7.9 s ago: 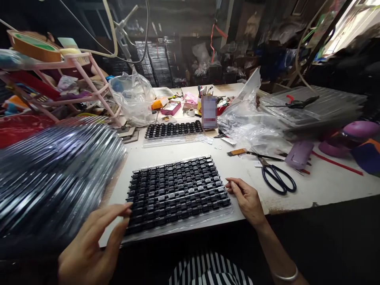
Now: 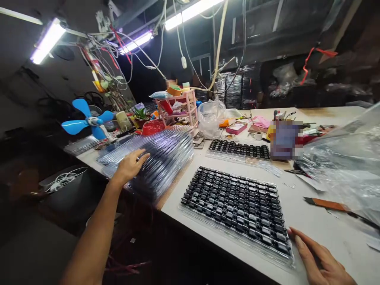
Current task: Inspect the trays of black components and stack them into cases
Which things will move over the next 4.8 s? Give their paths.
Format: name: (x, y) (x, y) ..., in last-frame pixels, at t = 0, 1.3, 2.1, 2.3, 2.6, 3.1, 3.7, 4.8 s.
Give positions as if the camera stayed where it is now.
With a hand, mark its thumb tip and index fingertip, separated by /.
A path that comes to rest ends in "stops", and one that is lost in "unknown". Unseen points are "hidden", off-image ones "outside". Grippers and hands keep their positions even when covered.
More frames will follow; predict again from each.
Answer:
tray of black components: (236, 207) (236, 207) (236, 207) (236, 207) (236, 207) (236, 207) (231, 198) (246, 261)
clear ribbed plastic lid: (156, 155) (158, 151) (157, 170) (175, 157) (230, 189) (231, 197) (229, 196) (241, 254)
left hand: (148, 156)/(145, 151) (181, 148)/(192, 150) (199, 191)/(178, 178) unknown
right hand: (296, 241)/(292, 232) (298, 237)/(288, 228) (178, 246)/(159, 236) (223, 202)/(217, 201) (282, 200)/(282, 192) (292, 209)/(295, 199) (265, 204)/(261, 189) outside/(310, 255)

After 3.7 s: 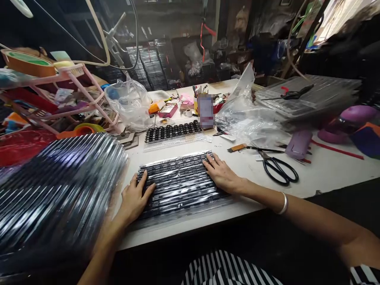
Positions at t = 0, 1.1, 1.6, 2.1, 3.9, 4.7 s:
tray of black components: (181, 187) (206, 237) (187, 196) (186, 194) stops
clear ribbed plastic lid: (181, 184) (204, 230) (187, 196) (187, 193) (186, 193) (208, 149)
left hand: (151, 185)/(146, 173) (130, 240)/(142, 216) unknown
right hand: (209, 172)/(203, 162) (254, 204)/(240, 193) (218, 169)/(222, 172) (221, 178)/(211, 169) unknown

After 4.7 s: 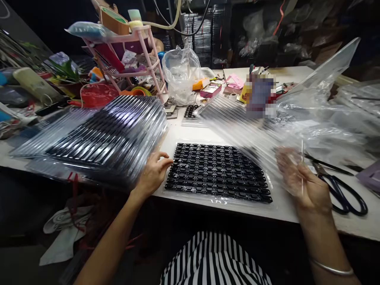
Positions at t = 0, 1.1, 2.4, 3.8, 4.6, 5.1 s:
clear ribbed plastic lid: (252, 139) (253, 125) (235, 91) (217, 171) stops
left hand: (171, 163)/(175, 163) (171, 141)/(181, 142) (164, 132)/(164, 125) (164, 184)/(164, 173) (196, 165)/(191, 149) (197, 166)/(191, 150)
right hand: (296, 163)/(293, 151) (310, 159)/(311, 145) (307, 140)/(300, 128) (277, 198)/(274, 177) (229, 176)/(227, 154) (226, 184)/(223, 157)

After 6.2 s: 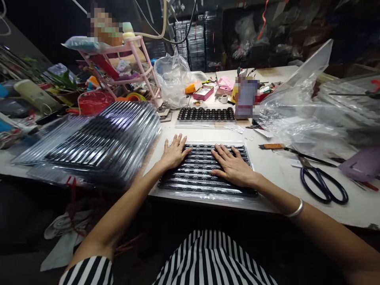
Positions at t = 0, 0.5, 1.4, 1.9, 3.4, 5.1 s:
tray of black components: (205, 170) (209, 173) (204, 171) (206, 182) (206, 173) (200, 175)
clear ribbed plastic lid: (205, 169) (209, 171) (205, 170) (207, 180) (206, 171) (202, 174)
left hand: (191, 148)/(186, 136) (191, 161)/(186, 144) (181, 169)/(181, 156) (162, 184)/(169, 171) (196, 158)/(192, 144) (170, 161)/(171, 147)
right hand: (210, 171)/(211, 151) (210, 173)/(210, 152) (226, 175)/(224, 160) (250, 179)/(242, 166) (215, 162)/(212, 149) (244, 183)/(240, 167)

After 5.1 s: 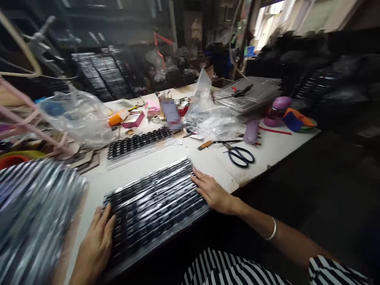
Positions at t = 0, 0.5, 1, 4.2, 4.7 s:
tray of black components: (157, 211) (217, 202) (250, 216) hidden hidden
clear ribbed plastic lid: (157, 208) (218, 200) (251, 215) hidden hidden
tray of black components: (30, 210) hidden hidden outside outside
right hand: (196, 191)/(189, 178) (272, 216)/(259, 204) (286, 197)/(284, 194) (64, 187)/(66, 186) (76, 210)/(93, 206)

